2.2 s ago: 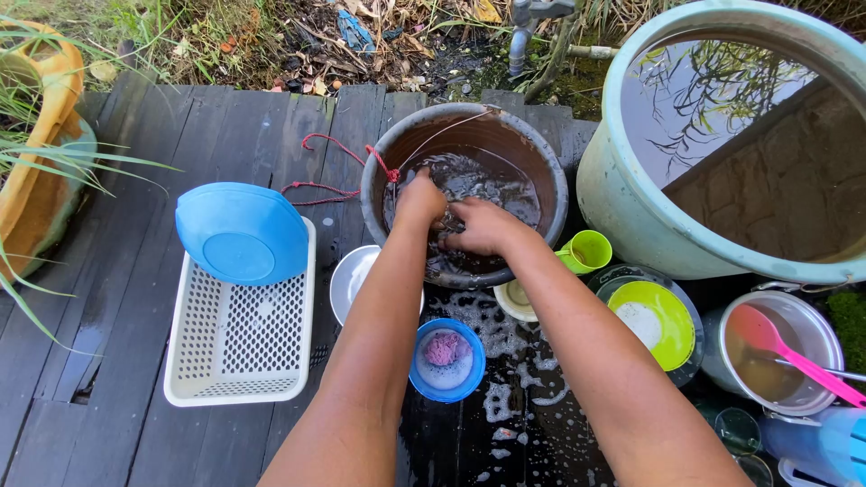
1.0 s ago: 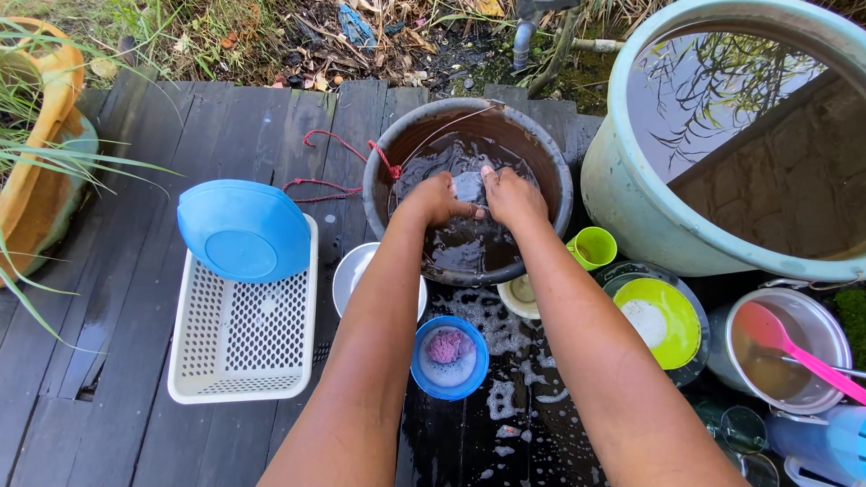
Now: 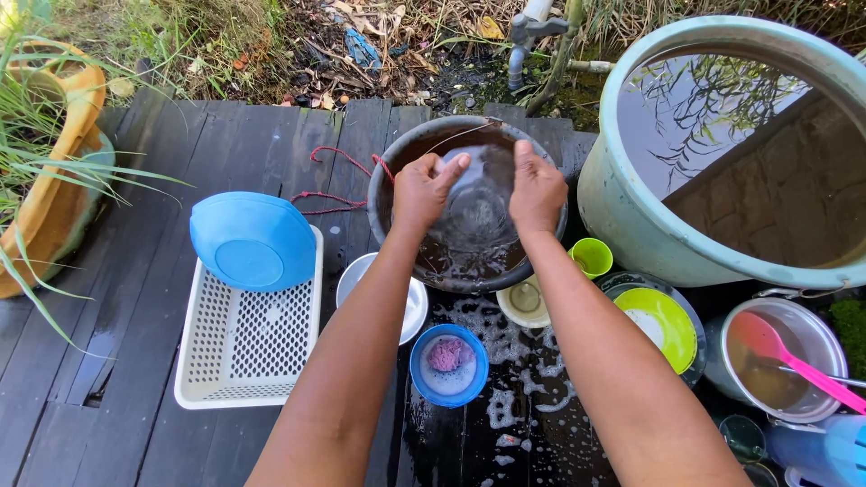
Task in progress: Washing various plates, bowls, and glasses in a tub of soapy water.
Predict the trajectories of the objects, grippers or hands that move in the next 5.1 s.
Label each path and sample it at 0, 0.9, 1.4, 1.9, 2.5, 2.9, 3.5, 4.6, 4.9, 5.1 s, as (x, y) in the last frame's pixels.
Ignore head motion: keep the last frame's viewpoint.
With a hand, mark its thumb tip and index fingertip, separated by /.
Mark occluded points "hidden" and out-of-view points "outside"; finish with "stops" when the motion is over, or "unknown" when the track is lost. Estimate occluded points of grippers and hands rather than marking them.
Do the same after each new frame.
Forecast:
left hand: (466, 158)/(441, 184) (404, 137)/(424, 174) (471, 159)/(466, 178) (427, 139)/(437, 175) (467, 154)/(459, 183) (438, 140)/(441, 176) (454, 144)/(449, 176) (431, 137)/(439, 177) (453, 145)/(451, 160) (475, 159)/(469, 176)
right hand: (522, 142)/(522, 162) (523, 143)/(510, 179) (477, 158)/(482, 175) (526, 142)/(515, 184) (485, 160)/(486, 172) (531, 138)/(524, 167) (493, 153)/(498, 181) (520, 144)/(511, 177) (507, 143)/(506, 175) (477, 161)/(484, 178)

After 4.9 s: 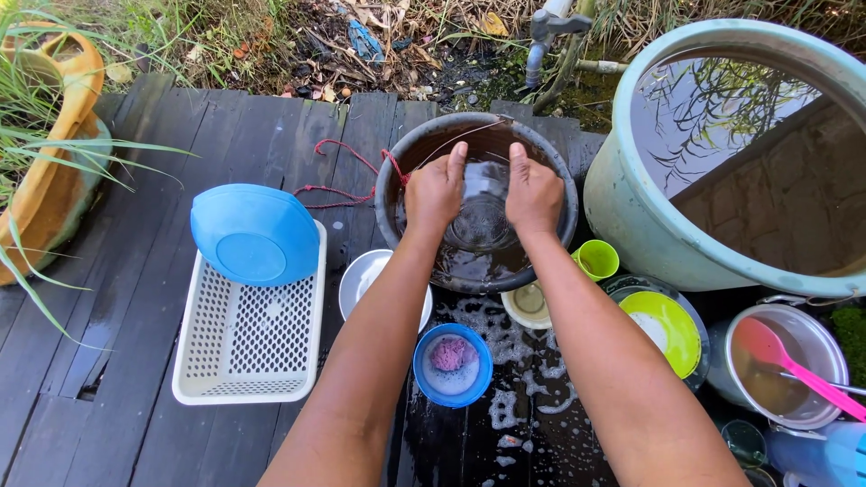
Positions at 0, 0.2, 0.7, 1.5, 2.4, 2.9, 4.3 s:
left hand: (462, 145)/(458, 159) (484, 160)/(476, 177) (439, 138)/(444, 174) (445, 138)/(445, 178) (467, 154)/(453, 181) (472, 189)/(449, 192) (454, 208)/(438, 163)
right hand: (517, 144)/(513, 177) (486, 162)/(492, 179) (523, 147)/(518, 176) (524, 146)/(515, 181) (492, 170)/(507, 184) (477, 203)/(503, 183) (494, 191)/(503, 202)

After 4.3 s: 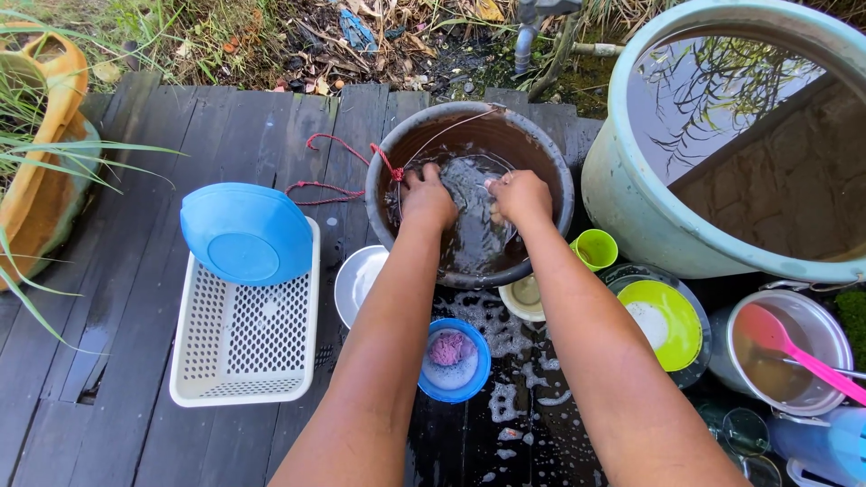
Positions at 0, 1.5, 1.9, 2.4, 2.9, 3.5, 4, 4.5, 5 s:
clear glass plate: (468, 206) (476, 203) (479, 191) (477, 185) (477, 179) (468, 151) (469, 207) (469, 213) (466, 195)
left hand: (446, 203)/(428, 157) (443, 160)/(444, 165) (449, 159)/(458, 173) (437, 144)/(452, 156) (433, 144)/(444, 153) (428, 131)/(431, 134) (436, 192)/(430, 172) (481, 210)/(458, 160) (494, 189)/(491, 144)
right hand: (485, 185)/(494, 196) (449, 213)/(456, 165) (450, 190)/(479, 142) (466, 209)/(479, 160) (440, 213)/(446, 161) (501, 179)/(538, 122) (500, 178)/(491, 168) (486, 192)/(481, 188) (497, 175)/(490, 172)

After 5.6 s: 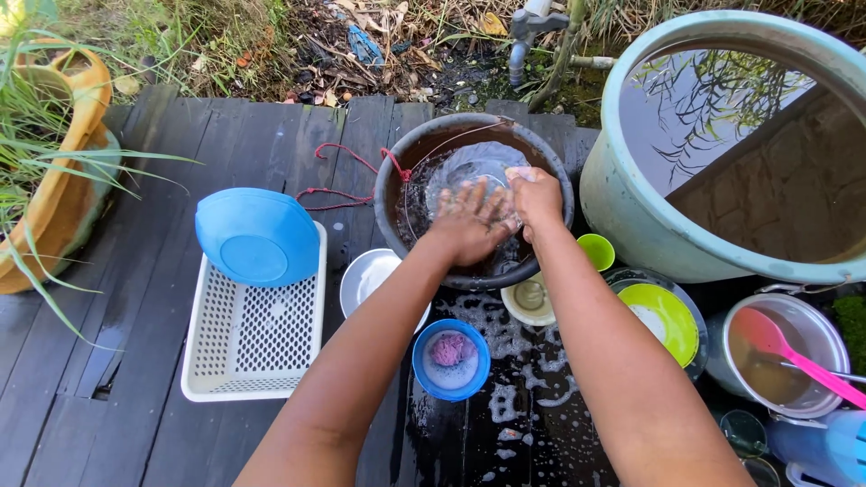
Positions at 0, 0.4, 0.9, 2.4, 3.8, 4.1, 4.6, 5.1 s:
clear glass plate: (476, 196) (473, 204) (477, 211) (479, 214) (563, 149) (523, 159) (510, 174) (523, 167)
left hand: (513, 227)/(501, 189) (496, 213)/(514, 200) (467, 160)/(461, 181) (493, 196)/(449, 185) (562, 177)/(542, 152) (475, 159)/(466, 141) (474, 165)/(474, 152) (484, 158)/(479, 151)
right hand: (510, 175)/(508, 173) (512, 190)/(504, 184) (485, 181)/(504, 172) (496, 170)/(511, 188) (608, 173)/(604, 127) (571, 180)/(565, 157) (554, 179)/(556, 164) (564, 167)/(572, 165)

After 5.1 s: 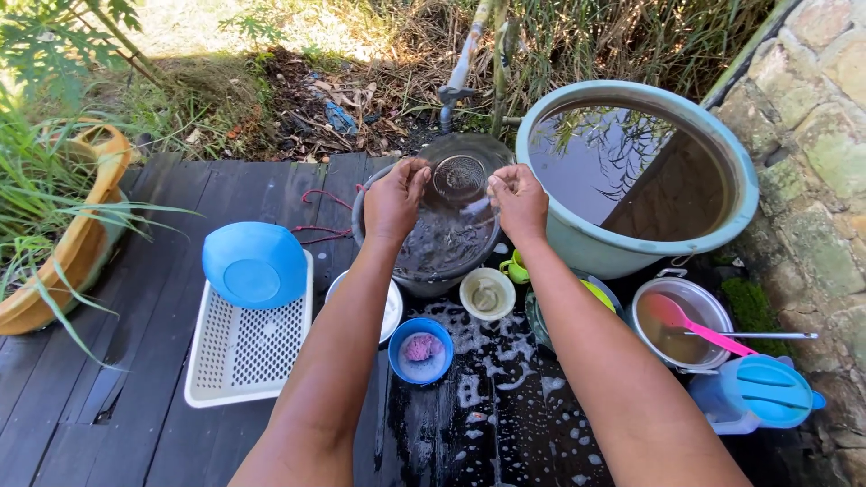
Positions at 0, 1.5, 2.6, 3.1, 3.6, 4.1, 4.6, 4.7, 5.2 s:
clear glass plate: (459, 177) (596, 213) (652, 152) (571, 164) (459, 175) (402, 175) (374, 210) (370, 214) (347, 216)
left hand: (427, 169)/(424, 166) (561, 194)/(560, 191) (616, 144)/(607, 135) (529, 161)/(525, 151) (418, 175)/(413, 167) (358, 179)/(363, 189) (331, 206)/(337, 218) (327, 209)/(334, 223) (297, 183)/(315, 198)
right hand: (491, 177)/(498, 176) (629, 218)/(631, 220) (696, 158)/(718, 156) (609, 172)/(620, 169) (507, 191)/(521, 156) (464, 202)/(451, 181) (417, 227)/(406, 212) (410, 231)/(399, 218) (389, 225)/(391, 217)

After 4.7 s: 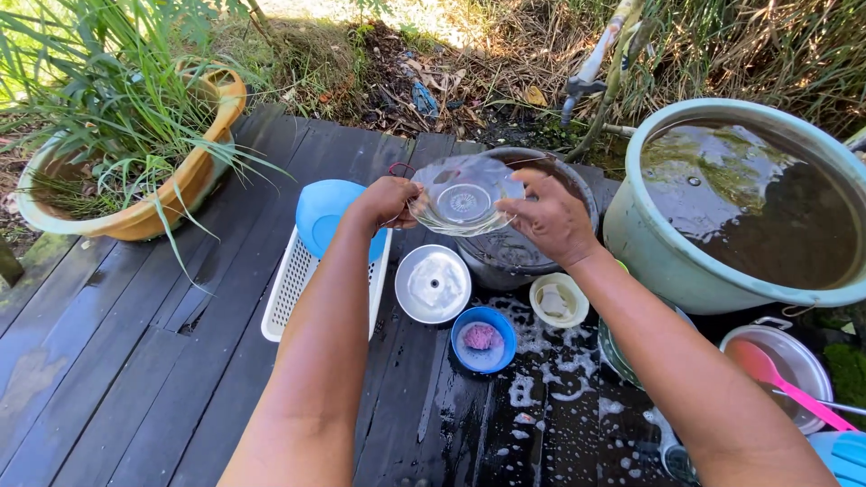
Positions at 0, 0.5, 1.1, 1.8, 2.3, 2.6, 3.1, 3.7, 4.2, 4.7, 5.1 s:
clear glass plate: (465, 198) (442, 196) (452, 174) (416, 191) (371, 200) (352, 213) (344, 223) (346, 233) stops
left hand: (421, 187)/(424, 201) (402, 156)/(413, 173) (416, 170)/(414, 153) (397, 187)/(375, 163) (354, 208)/(328, 175) (335, 220)/(308, 187) (329, 235)/(305, 207) (333, 247)/(308, 225) (335, 247)/(308, 226) (340, 242)/(305, 220) (340, 241)/(301, 223)
right hand: (506, 221)/(500, 206) (485, 212)/(487, 204) (494, 183)/(498, 187) (456, 186)/(461, 190) (407, 197)/(413, 200) (385, 211)/(391, 211) (374, 223)/(380, 225) (371, 233)/(380, 233) (373, 234)/(387, 229) (374, 239)/(387, 219) (374, 239)/(385, 219)

